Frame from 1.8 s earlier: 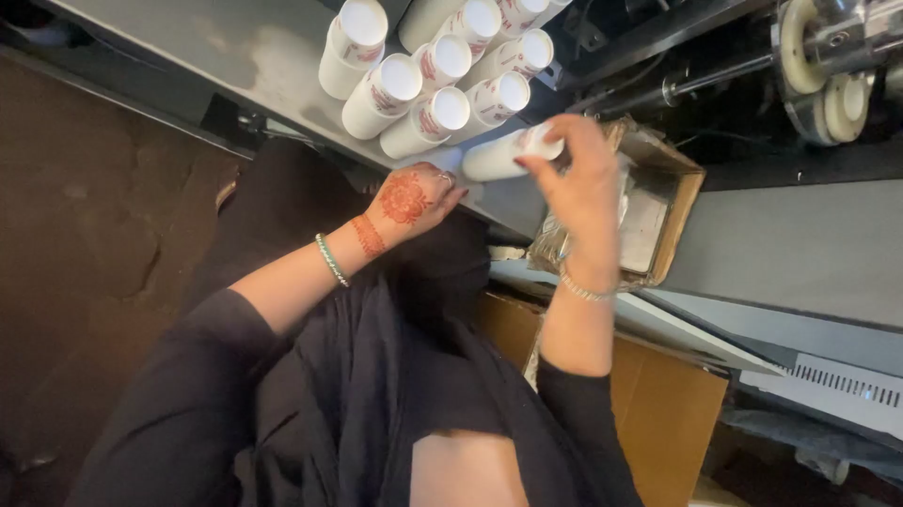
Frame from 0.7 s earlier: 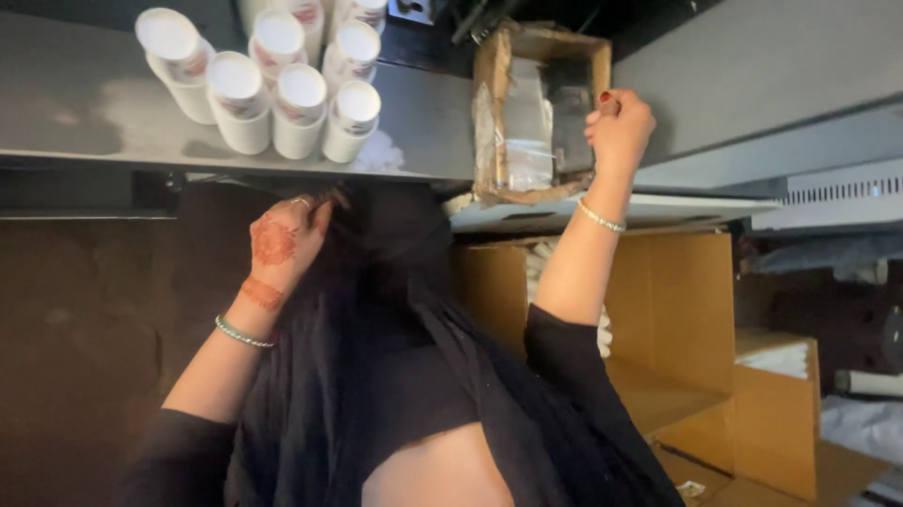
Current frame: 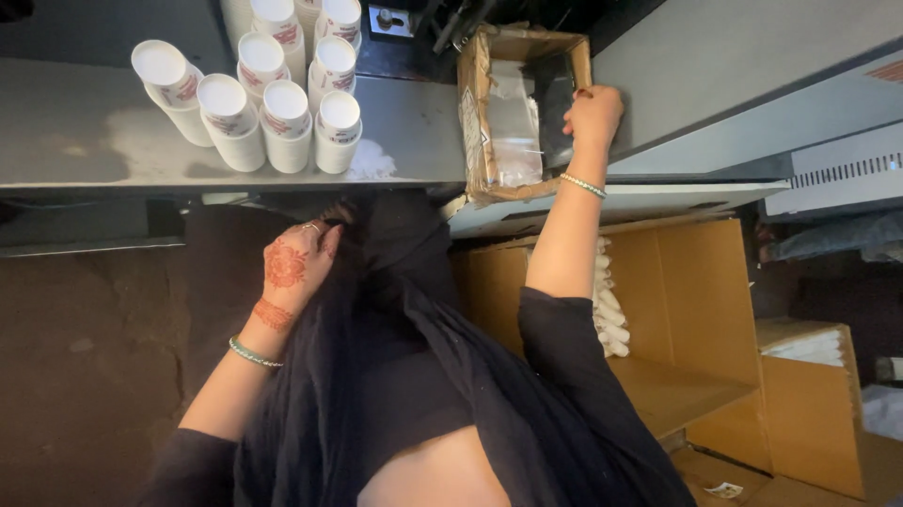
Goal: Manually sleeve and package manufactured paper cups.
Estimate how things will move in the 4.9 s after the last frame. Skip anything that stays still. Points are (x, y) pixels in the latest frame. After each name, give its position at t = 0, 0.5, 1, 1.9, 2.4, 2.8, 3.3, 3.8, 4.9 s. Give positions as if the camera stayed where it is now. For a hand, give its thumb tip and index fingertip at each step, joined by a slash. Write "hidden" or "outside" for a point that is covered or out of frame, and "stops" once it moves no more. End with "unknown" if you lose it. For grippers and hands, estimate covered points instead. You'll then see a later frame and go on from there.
stack of white printed paper cups: (336, 134) (336, 134) (336, 134) (336, 134) (336, 134) (336, 134) (336, 134) (355, 170) (407, 263)
clear plastic sleeve: hidden hidden hidden (378, 256) (379, 253) (413, 270) (393, 255) (412, 153) (406, 265)
left hand: (337, 227)/(325, 237) (338, 226)/(326, 237) (359, 229)/(346, 235) (339, 199)/(331, 221) (328, 197)/(331, 199) (357, 214)/(355, 206) (378, 253)/(376, 246) (330, 177)/(331, 177) (425, 258)/(416, 229)
right hand: (582, 94)/(573, 97) (586, 91)/(575, 90) (490, 138)/(496, 133) (406, 247)/(402, 243) (401, 242)/(403, 240) (432, 261)/(393, 251) (362, 196)/(370, 200) (373, 143)/(372, 144) (426, 272)/(445, 253)

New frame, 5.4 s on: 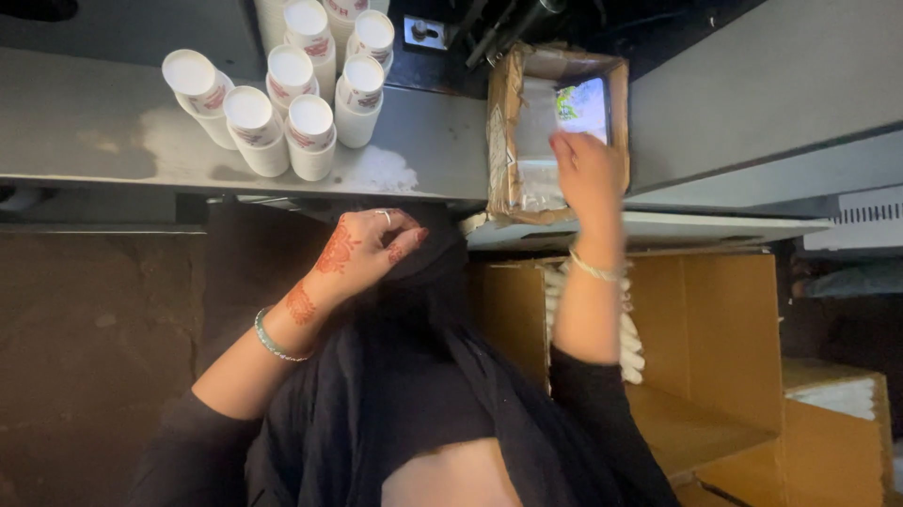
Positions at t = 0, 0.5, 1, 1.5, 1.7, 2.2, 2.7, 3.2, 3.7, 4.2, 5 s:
stack of white printed paper cups: (358, 101) (358, 101) (358, 101) (368, 117) (360, 160) (371, 156) (371, 156) (396, 162) (376, 251) (389, 294) hidden
clear plastic sleeve: hidden (542, 121) (470, 218) (407, 262) (400, 266) (408, 248) (413, 209) (417, 180) (377, 254) (387, 297) hidden
left hand: (420, 234)/(416, 232) (402, 212)/(401, 220) (457, 188)/(461, 186) (409, 256)/(387, 260) (398, 258)/(389, 258) (379, 207)/(387, 192) (411, 265)/(398, 259) (367, 168)/(373, 168) (366, 184)/(365, 175) (425, 259)/(421, 231) (386, 218)/(384, 215)
right hand: (556, 139)/(555, 138) (557, 124)/(562, 119) (489, 218)/(488, 212) (383, 108)/(402, 90) (383, 163)/(393, 140) (430, 241)/(425, 240) (398, 213)/(405, 216) (393, 144)/(396, 139) (388, 176)/(386, 174) (418, 261)/(430, 244) (530, 129)/(527, 124)

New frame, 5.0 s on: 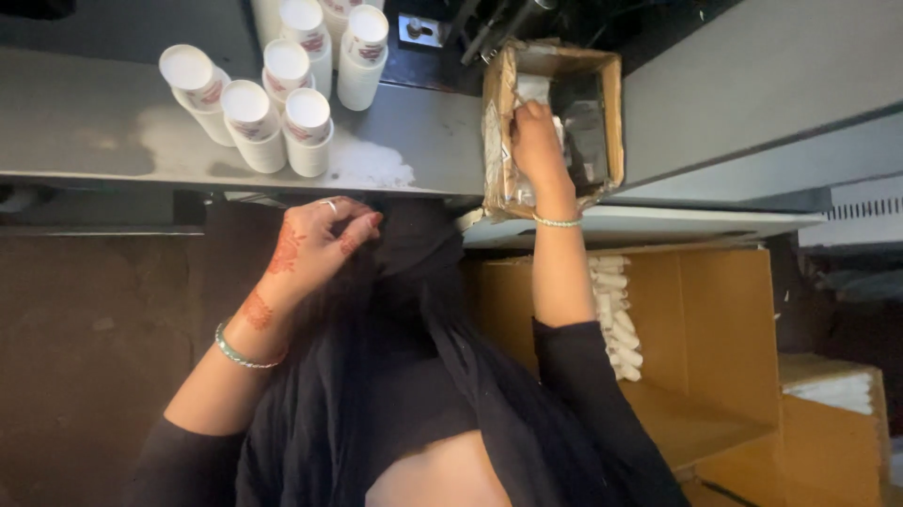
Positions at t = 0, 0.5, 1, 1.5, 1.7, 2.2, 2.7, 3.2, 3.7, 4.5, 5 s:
stack of white printed paper cups: (361, 58) (361, 58) (361, 58) (348, 153) (356, 149) (356, 149) (356, 149) (369, 172) (384, 269) (560, 283) hidden
clear plastic sleeve: hidden (486, 172) (408, 251) (405, 254) (401, 250) (420, 246) (409, 231) (392, 178) (384, 276) (560, 284) hidden
left hand: (377, 220)/(374, 217) (415, 182)/(416, 184) (394, 199)/(377, 219) (392, 248)/(394, 245) (394, 246)/(409, 230) (385, 220)/(390, 222) (388, 229)/(392, 214) (335, 184)/(339, 184) (361, 170)/(362, 161) (394, 222)/(393, 216) (370, 219)/(366, 219)
right hand: (518, 126)/(516, 121) (507, 183)/(502, 169) (413, 127)/(414, 124) (379, 160)/(391, 135) (413, 179)/(414, 160) (429, 203)/(424, 211) (405, 177)/(408, 181) (373, 164)/(378, 162) (371, 202)/(366, 200) (550, 241)/(554, 234) (515, 137)/(511, 131)

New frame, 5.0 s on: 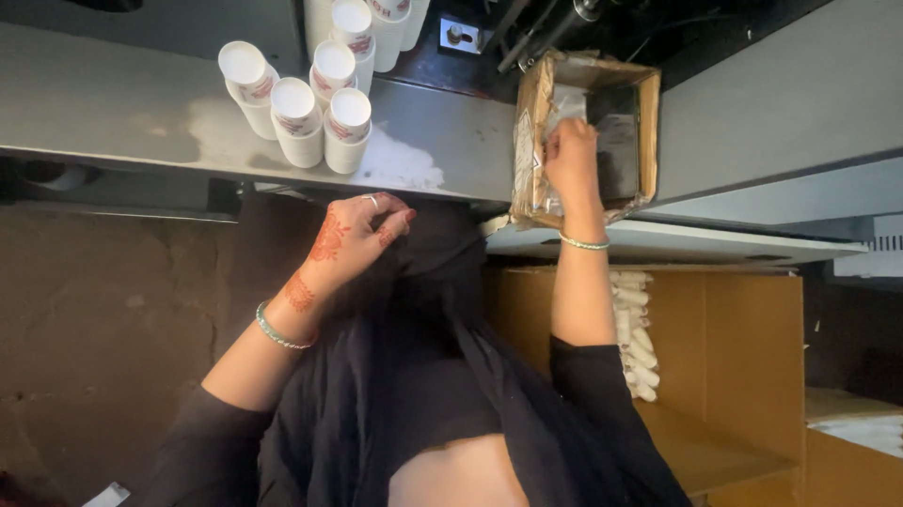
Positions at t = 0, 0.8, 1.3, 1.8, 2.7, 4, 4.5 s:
stack of white printed paper cups: (353, 31) (353, 31) (353, 31) (346, 32) (389, 141) (403, 169) (392, 243)
clear plastic sleeve: (564, 115) (510, 209) (446, 238) (415, 258) (422, 235) (440, 175) (392, 246)
clear plastic sleeve: hidden (535, 196) (575, 144) hidden hidden hidden hidden
left hand: (408, 216)/(404, 216) (516, 184)/(510, 166) (446, 204)/(423, 222) (410, 237)/(400, 241) (407, 227)/(423, 199) (373, 175)/(379, 176) (384, 164)/(388, 157)
right hand: (554, 145)/(550, 138) (540, 217)/(539, 210) (580, 155)/(577, 156) (370, 42)/(374, 16) (414, 227)/(403, 208) (411, 147)/(413, 149) (410, 179)/(410, 175)

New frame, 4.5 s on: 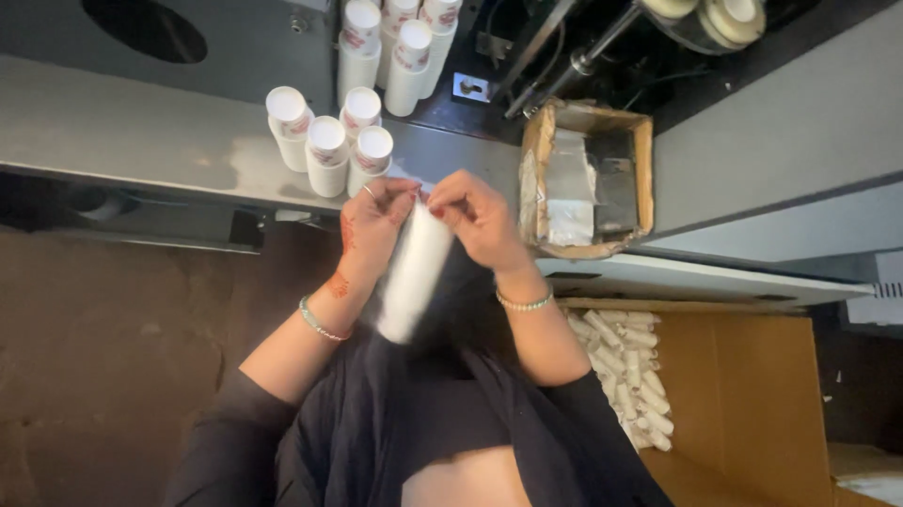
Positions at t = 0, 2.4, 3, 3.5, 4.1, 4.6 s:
long stack of white paper cups: hidden outside (500, 211) (536, 218) (600, 196) (589, 172)
short stack of white paper cups: hidden hidden hidden hidden (477, 212) (480, 188)
left hand: (410, 197)/(413, 190) (483, 175)/(480, 175) (451, 216)/(443, 205) (492, 261)/(465, 242) (484, 236)/(465, 206) (484, 212)/(462, 172)
right hand: (435, 211)/(436, 208) outside (577, 197)/(564, 181) (508, 254)/(514, 210) (553, 212)/(585, 168) (543, 189)/(572, 151)

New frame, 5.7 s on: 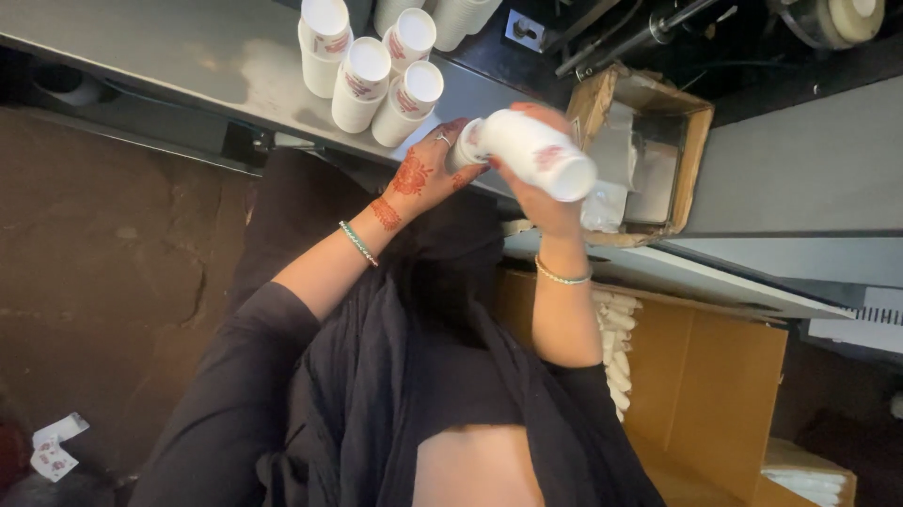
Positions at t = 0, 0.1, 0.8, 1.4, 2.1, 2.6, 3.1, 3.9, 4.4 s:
long stack of white paper cups: (533, 152) (596, 144) (587, 132) (620, 141) (574, 202) (599, 219) (625, 211) (576, 120) (582, 189)
few nested white paper cups: hidden hidden hidden hidden hidden (506, 195) (501, 187) (488, 179) (487, 182)
left hand: (485, 168)/(466, 120) (483, 168)/(464, 121) (479, 164)/(463, 119) (479, 164)/(461, 118) (465, 181)/(470, 182) (485, 210)/(490, 202) (473, 197)/(483, 188) (460, 189)/(466, 180) (467, 191)/(475, 187)
right hand: (493, 159)/(531, 116) (537, 144)/(592, 99) (534, 144)/(575, 106) (563, 143)/(627, 95) (512, 221)/(541, 165) (523, 232)/(561, 179) (554, 218)/(588, 165) (538, 129)/(573, 95) (516, 200)/(537, 151)

